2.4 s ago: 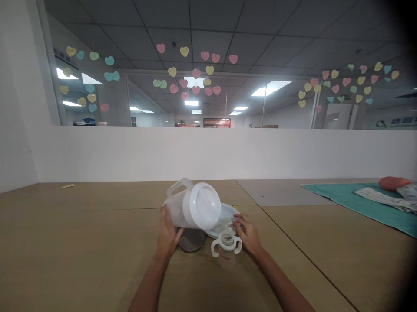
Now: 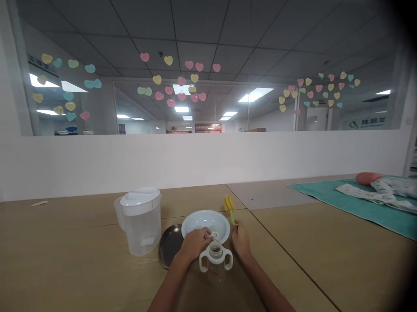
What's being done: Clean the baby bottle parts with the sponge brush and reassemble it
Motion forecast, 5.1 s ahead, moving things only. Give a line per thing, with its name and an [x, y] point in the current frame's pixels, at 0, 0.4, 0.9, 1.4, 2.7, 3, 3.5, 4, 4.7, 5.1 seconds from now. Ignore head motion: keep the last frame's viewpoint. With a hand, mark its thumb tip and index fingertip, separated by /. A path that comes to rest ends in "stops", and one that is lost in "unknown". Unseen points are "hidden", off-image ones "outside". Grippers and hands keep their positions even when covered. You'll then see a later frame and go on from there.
yellow sponge brush with green handle: [232, 215] [230, 215] [230, 216] [228, 216] [214, 226] [214, 226] [213, 229] [216, 224] stops
clear nipple with weighted straw: [211, 237] [211, 238] [208, 239] [203, 239] [187, 226] [185, 227] [176, 222] [175, 233] [167, 246] [167, 246]
left hand: [211, 239]/[212, 237] [215, 237]/[213, 241] [212, 235]/[210, 246] [207, 240]/[204, 241] [193, 225]/[187, 220] [191, 225]/[190, 228] [178, 223]/[177, 223] [175, 231]/[177, 229] [197, 233]/[201, 236] [201, 236]/[199, 228]
right hand: [237, 228]/[232, 224] [235, 226]/[232, 223] [235, 226]/[232, 223] [234, 227]/[230, 223] [223, 232]/[229, 237] [224, 232]/[228, 237] [223, 230]/[225, 236] [225, 228]/[228, 233] stops

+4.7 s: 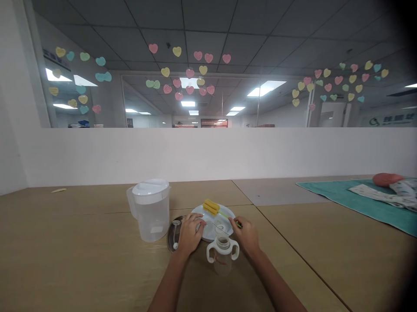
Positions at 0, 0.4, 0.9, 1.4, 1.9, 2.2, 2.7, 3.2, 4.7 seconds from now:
yellow sponge brush with green handle: [222, 213] [223, 212] [220, 218] [219, 222] [221, 222] [230, 213] [233, 220] [240, 216] [234, 218]
clear dome bottle cap: [201, 224] [201, 224] [195, 217] [196, 218] [182, 217] [179, 221] [183, 225] [184, 221] [184, 221]
left hand: [203, 222]/[207, 225] [207, 225]/[205, 217] [198, 219]/[193, 206] [195, 215]/[197, 208] [189, 213]/[180, 207] [182, 220]/[179, 214] [185, 224]/[187, 221] [214, 218]/[217, 218] [208, 227]/[211, 228]
right hand: [231, 218]/[233, 223] [232, 217]/[233, 224] [231, 221]/[232, 226] [232, 225]/[234, 232] [235, 222]/[239, 231] [242, 218]/[244, 226] [245, 227]/[246, 234] [251, 225]/[248, 233] [246, 226]/[244, 235]

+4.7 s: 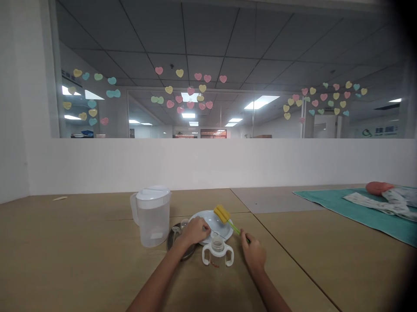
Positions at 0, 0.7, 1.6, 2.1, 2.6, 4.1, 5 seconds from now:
yellow sponge brush with green handle: [231, 224] [224, 228] [225, 229] [224, 227] [225, 228] [214, 242] [236, 238]
baby bottle with white handles: [218, 257] [218, 257] [218, 257] [230, 259] [224, 256] [200, 239] [184, 230]
white screw collar ring: [214, 235] [192, 219] [186, 234] [183, 242] stops
left hand: [206, 232]/[209, 233] [192, 225]/[193, 224] [195, 241]/[198, 233] [226, 272]/[223, 243] [228, 274]/[220, 240] [197, 239]/[210, 236] [190, 231]/[180, 217]
right hand: [242, 231]/[241, 240] [238, 233]/[239, 242] [239, 234]/[238, 242] [238, 232]/[238, 244] [240, 232]/[239, 242] [226, 245]/[232, 251] [241, 238]/[242, 247]

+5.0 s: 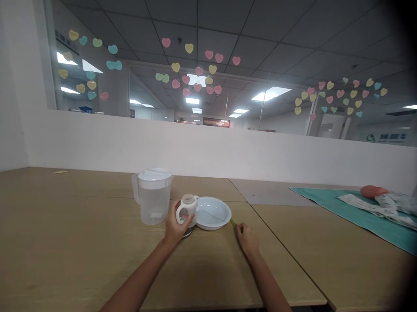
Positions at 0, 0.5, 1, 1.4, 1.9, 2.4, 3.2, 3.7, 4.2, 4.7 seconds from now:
yellow sponge brush with green handle: [234, 223] [229, 230] [231, 217] stops
baby bottle with white handles: [186, 211] [210, 232] [211, 234] [209, 240] stops
clear nipple with weighted straw: [175, 217] [175, 217] [175, 217] [175, 215] [175, 213] [176, 211] [196, 202] [196, 216] [200, 213] [198, 213]
left hand: [192, 213]/[183, 199] [209, 244]/[208, 216] [213, 246]/[212, 220] [179, 210]/[179, 204] [182, 214]/[179, 218] [181, 209]/[181, 211] [197, 210]/[200, 204] [200, 216]/[203, 217] [200, 211]/[201, 209] [198, 211]/[201, 209]
right hand: [239, 224]/[239, 231] [230, 229]/[231, 238] [225, 228]/[221, 221] [226, 224]/[222, 225] [228, 226]/[226, 229] [231, 223]/[229, 223] [232, 223]/[229, 223] [235, 222]/[233, 219] [214, 210]/[212, 210] [247, 213]/[240, 216]

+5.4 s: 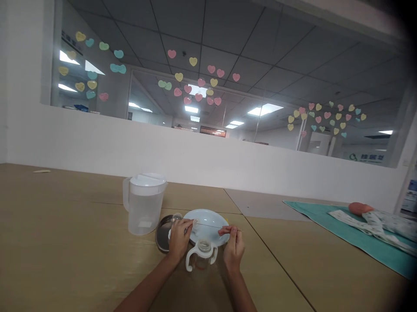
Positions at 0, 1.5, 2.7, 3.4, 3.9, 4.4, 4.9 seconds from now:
clear nipple with weighted straw: [194, 225] [202, 225] [204, 231] stops
left hand: [192, 224]/[197, 222] [201, 225]/[201, 220] [202, 228]/[202, 225] stops
right hand: [234, 228]/[224, 232] [215, 227]/[210, 226] [215, 229]/[207, 233] [208, 231]/[212, 233] [209, 233]/[207, 231] [217, 229]/[215, 229] [213, 230]/[211, 230]

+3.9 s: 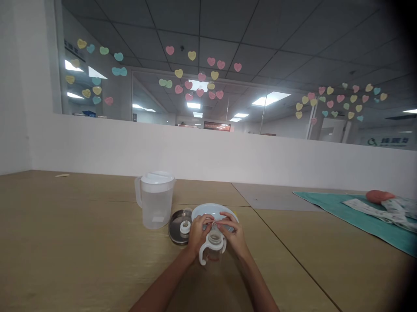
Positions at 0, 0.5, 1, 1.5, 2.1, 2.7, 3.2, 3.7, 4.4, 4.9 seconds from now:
clear nipple with weighted straw: [214, 224] [216, 221] [215, 223] [218, 222] [216, 224] [216, 224] [204, 214] [216, 218] [224, 204] [221, 222]
thin wire straw brush: [218, 224] [223, 219] [220, 220] [227, 221] [222, 223] [230, 224] [230, 222] [229, 219] stops
left hand: [213, 222]/[214, 220] [213, 221]/[213, 218] [213, 222]/[214, 219] [216, 223]/[217, 222] [215, 223]/[219, 221] [218, 226]/[221, 225] [206, 213]/[209, 213] [218, 220]/[217, 221] [227, 203]/[228, 204] [225, 226]/[226, 225]
right hand: [219, 224]/[217, 223] [226, 220]/[224, 220] [222, 221]/[220, 221] [239, 215]/[238, 218] [228, 221]/[227, 221] [255, 218]/[254, 222] [246, 219]/[244, 220] [242, 218]/[240, 218] stops

